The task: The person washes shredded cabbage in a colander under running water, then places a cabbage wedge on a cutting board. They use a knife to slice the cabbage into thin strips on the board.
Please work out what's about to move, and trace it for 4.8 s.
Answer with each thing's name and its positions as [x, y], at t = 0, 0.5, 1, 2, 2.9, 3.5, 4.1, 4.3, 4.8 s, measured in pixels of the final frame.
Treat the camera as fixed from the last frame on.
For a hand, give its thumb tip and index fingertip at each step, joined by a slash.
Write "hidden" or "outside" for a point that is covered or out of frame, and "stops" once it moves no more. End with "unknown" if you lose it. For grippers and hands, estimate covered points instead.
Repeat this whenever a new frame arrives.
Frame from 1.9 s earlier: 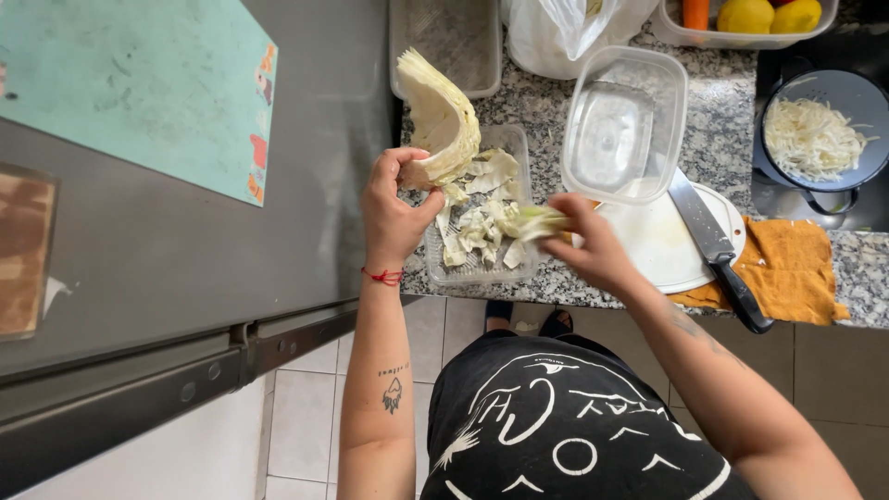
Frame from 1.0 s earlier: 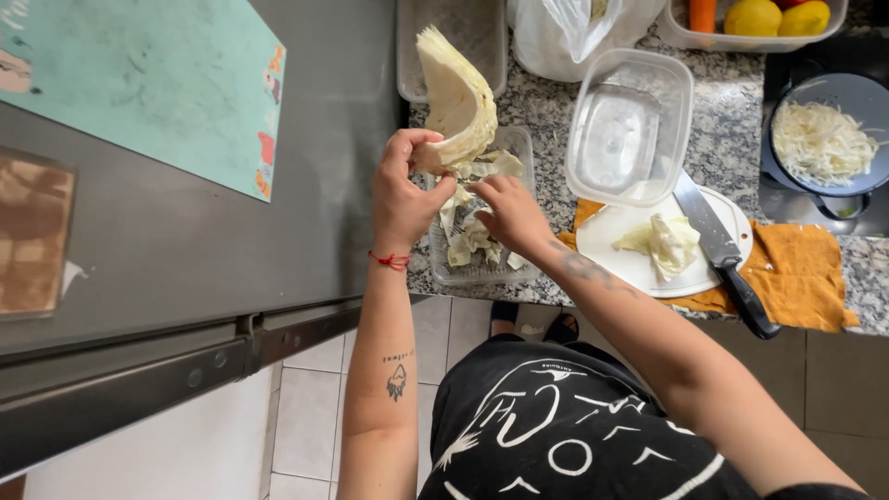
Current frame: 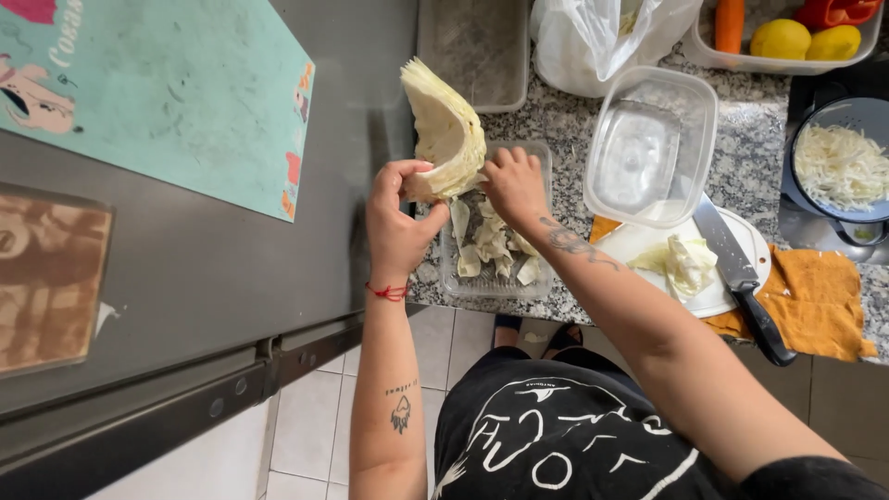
large cabbage wedge: [447, 133] [447, 128] [450, 133] [507, 177] [516, 182] stops
black-handled kitchen knife: [740, 281] [740, 281] [740, 281] [740, 281] [764, 266] [800, 247] [800, 247] [788, 270] outside
empty clear plastic tub: [650, 146] [650, 146] [650, 146] [650, 146] [700, 107] [702, 114] stops
pale green cabbage leaf: [656, 258] [656, 258] [656, 258] [656, 258] [656, 258] [700, 260] [761, 206] stops
small white cabbage leaf: [516, 160] [511, 146] [500, 176] [768, 239] [692, 271] [641, 250] [670, 283] [669, 271] [681, 284]
crinkled white cabbage leaf: [690, 265] [690, 265] [690, 265] [690, 265] [690, 265] [730, 266] [824, 212] stops
left hand: [440, 203]/[428, 170] [439, 198]/[426, 166] [441, 205]/[428, 173] [514, 247]/[521, 200] [659, 128]/[679, 127] [669, 230]/[669, 227] [696, 267]/[688, 256] [681, 259]/[684, 234] [696, 285]/[706, 270]
right hand: [485, 190]/[488, 177] [509, 158]/[513, 133] [511, 186]/[507, 180] [756, 245]/[799, 234] [764, 336]/[794, 317] [724, 286]/[744, 247] [754, 230]/[784, 186] [769, 310]/[809, 289] [881, 340]/outside

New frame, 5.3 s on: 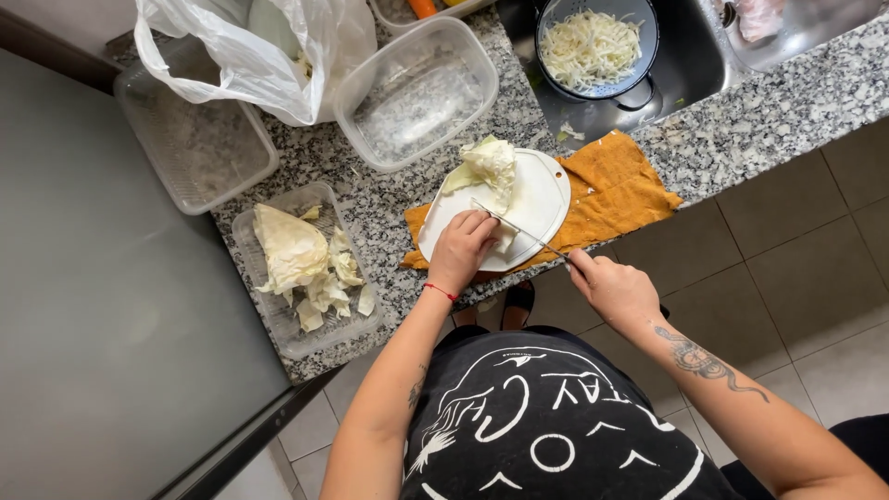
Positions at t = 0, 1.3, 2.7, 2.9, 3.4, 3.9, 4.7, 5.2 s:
black-handled kitchen knife: [553, 250] [555, 234] [594, 228] [586, 240] [555, 259] [532, 248] [590, 227] [595, 219]
left hand: [494, 241]/[495, 224] [497, 207]/[499, 194] [494, 228]/[506, 214] [500, 239]/[509, 225] [495, 231]/[496, 229] [492, 238]/[492, 228] [519, 221]/[525, 211] [347, 6]/outside
right hand: [572, 274]/[576, 264] [574, 265]/[585, 257] [603, 263]/[616, 243] [600, 270]/[607, 253] [570, 284]/[580, 280] [548, 276]/[554, 263] [603, 265]/[617, 260] [611, 256]/[623, 259]

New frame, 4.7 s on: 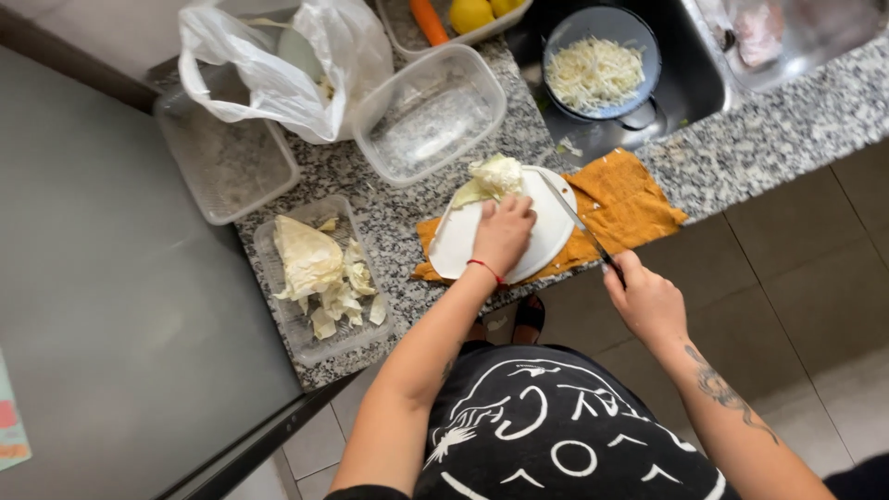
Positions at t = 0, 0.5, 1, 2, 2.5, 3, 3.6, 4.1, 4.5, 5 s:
black-handled kitchen knife: [592, 236] [597, 230] [599, 235] [614, 230] [614, 240] [612, 234] [603, 234] [565, 236] [609, 218] [584, 224]
crinkled white cabbage leaf: [501, 175] [501, 175] [504, 199] [543, 219] [535, 221] [538, 217] [522, 230] [527, 223] [551, 216] [546, 216]
left hand: [525, 233]/[530, 223] [367, 32]/[327, 10] [503, 173]/[514, 173] [536, 220]/[543, 221] [508, 220]/[510, 200] [531, 229]/[543, 207] [503, 252]/[513, 234] [493, 218]/[505, 216] [539, 229]/[540, 212] [537, 221]/[535, 211]
right hand: [606, 274]/[619, 270] [614, 266]/[625, 268] [610, 271]/[621, 271] [630, 264]/[639, 262] [633, 272]/[640, 269] [630, 265]/[638, 263] [624, 267]/[632, 263] [578, 263]/[580, 260] [629, 247]/[636, 243] [604, 243]/[614, 238]

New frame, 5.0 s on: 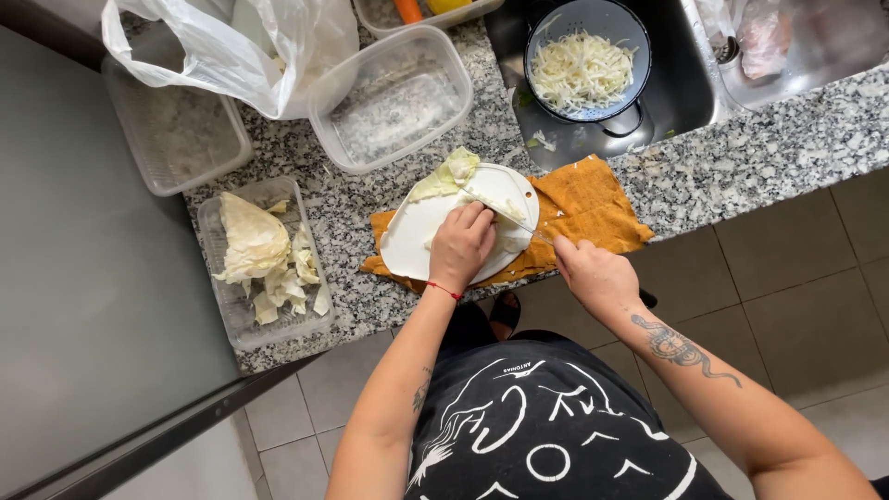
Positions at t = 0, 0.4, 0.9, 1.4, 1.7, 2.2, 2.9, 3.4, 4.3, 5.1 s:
black-handled kitchen knife: [539, 235] [528, 223] [538, 228] [539, 229] [534, 228] [539, 240] [568, 234] [560, 181] [589, 236] [540, 254]
crinkled white cabbage leaf: [500, 222] [504, 224] [499, 216] [506, 222] [506, 224] [498, 225] [447, 241] [447, 241] [447, 241] [496, 252]
left hand: [493, 226]/[491, 215] [494, 223]/[494, 211] [491, 227]/[491, 217] [497, 222]/[494, 211] [497, 224]/[493, 211] [486, 237]/[477, 218] [545, 213]/[517, 203] [263, 17]/[289, 49] [451, 189]/[451, 172] [493, 228]/[492, 224]
right hand: [557, 257]/[568, 253] [548, 248]/[556, 241] [559, 256]/[569, 250] [559, 257]/[570, 253] [557, 252]/[562, 246] [564, 265]/[567, 252] [563, 253]/[580, 221] [559, 210]/[599, 176] [577, 269]/[614, 252] [558, 289]/[569, 286]

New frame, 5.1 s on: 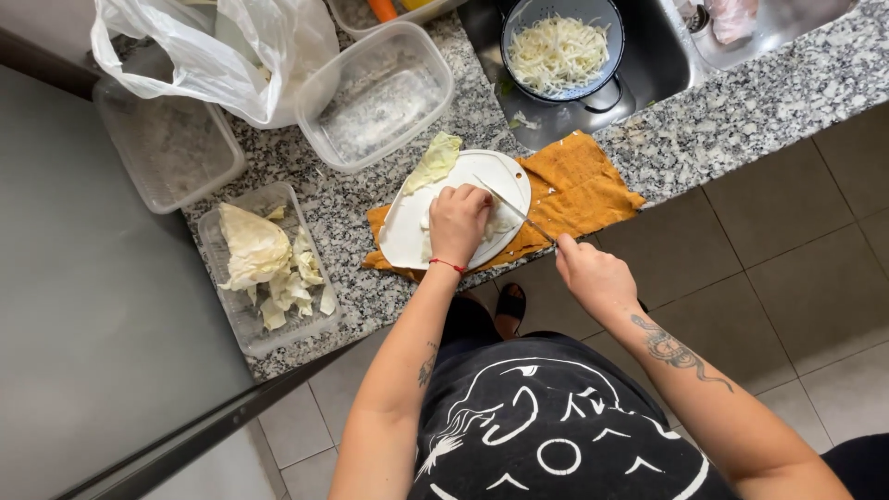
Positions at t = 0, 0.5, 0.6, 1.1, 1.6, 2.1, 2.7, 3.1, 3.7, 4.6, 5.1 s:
black-handled kitchen knife: [536, 226] [515, 217] [522, 219] [612, 241] [621, 217] [608, 223] [601, 194] [576, 139] [539, 160] [558, 204] [544, 206]
pale green cabbage leaf: [435, 162] [435, 162] [435, 162] [435, 162] [435, 162] [439, 152] [485, 177] [519, 185] [494, 172] stops
crinkled white cabbage leaf: [492, 225] [494, 222] [494, 220] [429, 224] stops
left hand: [488, 209]/[487, 204] [488, 206]/[486, 201] [485, 205]/[482, 201] [502, 188]/[510, 177] outside [436, 166]/[420, 161] [483, 178]/[482, 170] [516, 190]/[504, 178] [458, 187]/[450, 183] [509, 201]/[507, 189] [502, 208]/[503, 188]
right hand: [558, 258]/[567, 255] [528, 242]/[539, 240] [541, 248]/[555, 246] [634, 269]/[625, 231] [640, 254]/[649, 219] [621, 257]/[627, 226] [577, 232]/[592, 230] [525, 193]/[552, 182] [517, 184]/[531, 184] [576, 231]/[584, 226] [570, 233]/[578, 231]

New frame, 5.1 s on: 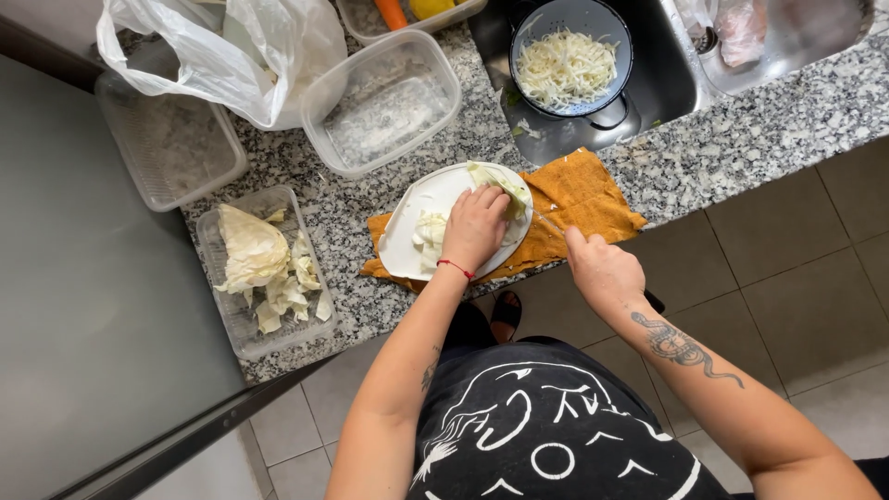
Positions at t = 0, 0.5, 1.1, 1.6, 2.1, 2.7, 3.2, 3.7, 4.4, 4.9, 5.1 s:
black-handled kitchen knife: [547, 224] [559, 216] [550, 232] [525, 210] [539, 218] [554, 217] [581, 212] [581, 212] [575, 227] [580, 237] [578, 239]
pale green cabbage leaf: [500, 189] [492, 187] [492, 196] [497, 201] [471, 194] [409, 201] [409, 201] [420, 204] [435, 226] [431, 217] [418, 201]
left hand: [504, 223]/[506, 202] [504, 222]/[510, 213] [501, 227]/[504, 216] [500, 226]/[499, 224] [449, 202]/[456, 213] [483, 196]/[475, 167] [255, 49]/[264, 51] [413, 183]/[414, 159] [452, 246]/[457, 231] [429, 228]/[422, 199] [411, 204]/[414, 187]
right hand: [572, 252]/[580, 251] [580, 249]/[591, 245] [571, 261]/[585, 258] [545, 239]/[553, 236] [554, 245]/[567, 243] [567, 245]/[583, 243] [597, 252]/[606, 256] [587, 245]/[599, 246] [591, 268]/[602, 268] [598, 278]/[609, 279] [596, 281]/[607, 281]

